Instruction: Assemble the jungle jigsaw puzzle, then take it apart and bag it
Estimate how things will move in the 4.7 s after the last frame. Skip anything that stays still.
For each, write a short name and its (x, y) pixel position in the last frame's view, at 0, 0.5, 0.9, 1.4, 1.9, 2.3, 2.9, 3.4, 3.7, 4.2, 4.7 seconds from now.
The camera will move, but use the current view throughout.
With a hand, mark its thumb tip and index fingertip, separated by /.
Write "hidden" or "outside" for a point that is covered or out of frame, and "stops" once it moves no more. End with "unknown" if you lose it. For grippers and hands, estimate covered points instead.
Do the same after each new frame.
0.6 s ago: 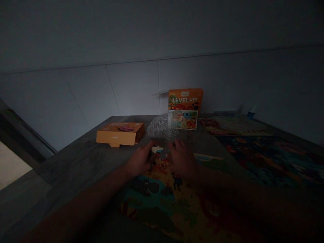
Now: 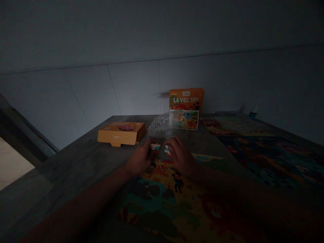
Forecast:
stack of jigsaw pieces: (155, 148) (161, 153) (157, 149) (157, 149) (157, 150) (155, 147) (157, 156) (158, 156) (161, 159) stops
left hand: (155, 151)/(157, 145) (157, 159)/(164, 151) (154, 152)/(156, 152) (154, 152)/(155, 153) (154, 153)/(156, 153) (154, 150)/(154, 151) (162, 162)/(165, 153) (161, 159)/(164, 153) (164, 163)/(167, 157) (164, 167)/(167, 159) (164, 163)/(167, 155)
right hand: (170, 148)/(164, 147) (164, 154)/(164, 147) (160, 165)/(166, 163) (161, 168)/(163, 164) (161, 168)/(163, 163) (164, 162)/(163, 159) (165, 161)/(163, 155) (166, 152)/(166, 151) (169, 152)/(168, 153) (169, 154)/(169, 159) (172, 147)/(169, 148)

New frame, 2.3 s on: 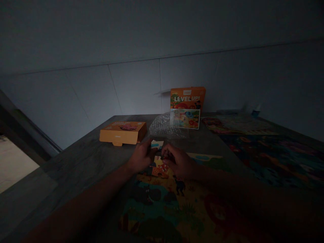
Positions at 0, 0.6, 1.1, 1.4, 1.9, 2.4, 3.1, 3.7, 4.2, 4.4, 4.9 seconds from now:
stack of jigsaw pieces: (156, 146) (159, 155) (159, 155) (162, 158) (162, 160) (163, 159) (176, 147) (176, 140) (183, 151) (183, 150) (187, 157)
left hand: (155, 149)/(155, 150) (163, 161)/(166, 152) (162, 158)/(165, 152) (165, 162)/(168, 156) (165, 166)/(169, 158) (165, 162)/(168, 154) (176, 152)/(177, 142) (175, 146)/(177, 135) (187, 159)/(185, 149) (185, 157)/(185, 149) (188, 161)/(190, 157)
right hand: (165, 161)/(164, 158) (166, 160)/(164, 154) (167, 151)/(167, 150) (170, 151)/(169, 153) (170, 153)/(170, 158) (173, 146)/(170, 147) (192, 165)/(192, 153) (194, 154)/(192, 152) (194, 152)/(194, 151) (197, 150)/(193, 146) (202, 155)/(199, 153)

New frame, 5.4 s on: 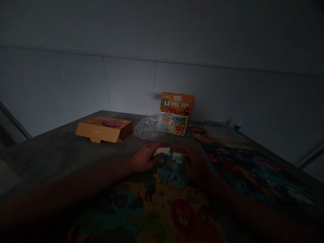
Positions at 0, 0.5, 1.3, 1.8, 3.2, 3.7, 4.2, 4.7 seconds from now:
stack of jigsaw pieces: (162, 154) (168, 155) (168, 154) (165, 153) (163, 152) (162, 149) (157, 146) (163, 154)
left hand: (162, 155)/(167, 150) (167, 157)/(172, 153) (166, 157)/(171, 152) (165, 155)/(170, 148) (161, 157)/(166, 149) (162, 152)/(162, 146) (159, 147)/(157, 143) (163, 151)/(164, 150)
right hand: (184, 156)/(178, 152) (179, 157)/(174, 151) (185, 156)/(181, 151) (180, 160)/(178, 155) (168, 168)/(175, 168) (173, 163)/(174, 156) (164, 186)/(157, 166) (173, 166)/(170, 164)

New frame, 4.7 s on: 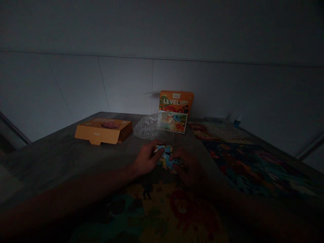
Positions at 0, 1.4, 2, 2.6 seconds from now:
stack of jigsaw pieces: (164, 153) (168, 160) (172, 158) (184, 131)
left hand: (164, 150)/(165, 148) (171, 170)/(173, 154) (167, 171)/(171, 143) (152, 157)/(163, 142)
right hand: (175, 164)/(171, 162) (174, 159)/(176, 157) (169, 166)/(170, 145) (180, 133)/(185, 129)

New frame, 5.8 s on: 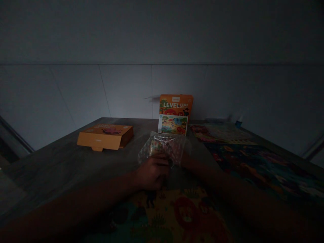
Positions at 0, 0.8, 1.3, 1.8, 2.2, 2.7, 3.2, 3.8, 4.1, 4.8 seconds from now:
jungle jigsaw puzzle: (158, 216) (158, 216) (158, 216) (141, 227) (164, 200) (166, 202) (166, 202) (166, 202) (166, 202) (184, 187)
stack of jigsaw pieces: (158, 148) (154, 144) (151, 141) (152, 146) stops
clear plastic bag: (164, 148) (164, 147) (161, 139) stops
stack of jigsaw pieces with hippo picture: hidden hidden hidden hidden hidden hidden hidden (140, 181) (143, 180) (137, 175)
left hand: (163, 175)/(163, 181) (163, 170)/(170, 168) (162, 162)/(165, 159) (152, 149)/(158, 147) (144, 160)/(146, 160) (142, 193)/(139, 173) (143, 193)/(137, 171) (140, 167)/(136, 163) (147, 179)/(148, 168) (140, 168)/(141, 162)

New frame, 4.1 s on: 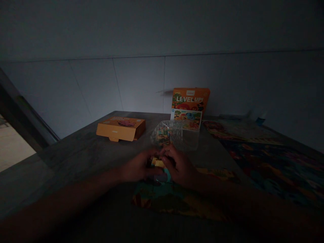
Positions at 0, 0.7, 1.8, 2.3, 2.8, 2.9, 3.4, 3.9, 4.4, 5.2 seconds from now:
jungle jigsaw puzzle: (182, 194) (202, 180) (206, 178) stops
stack of jigsaw pieces with hippo picture: (159, 170) (153, 165) (147, 173) (134, 178) (147, 178) (147, 176) (148, 174) (150, 174) (151, 173) (155, 164)
left hand: (163, 170)/(163, 160) (155, 160)/(156, 154) (151, 168)/(153, 161) (127, 187)/(142, 168) (136, 195)/(148, 170) (139, 192)/(151, 169) (140, 190)/(145, 168) (142, 190)/(146, 168) (142, 190)/(145, 166) (147, 178)/(151, 156)
right hand: (164, 158)/(161, 156) (153, 179)/(162, 159) (153, 186)/(154, 158) (149, 194)/(152, 164) (150, 191)/(155, 169) (150, 189)/(155, 170) (153, 177)/(155, 170) (150, 188)/(151, 166) (151, 188)/(151, 162) (156, 175)/(155, 157)

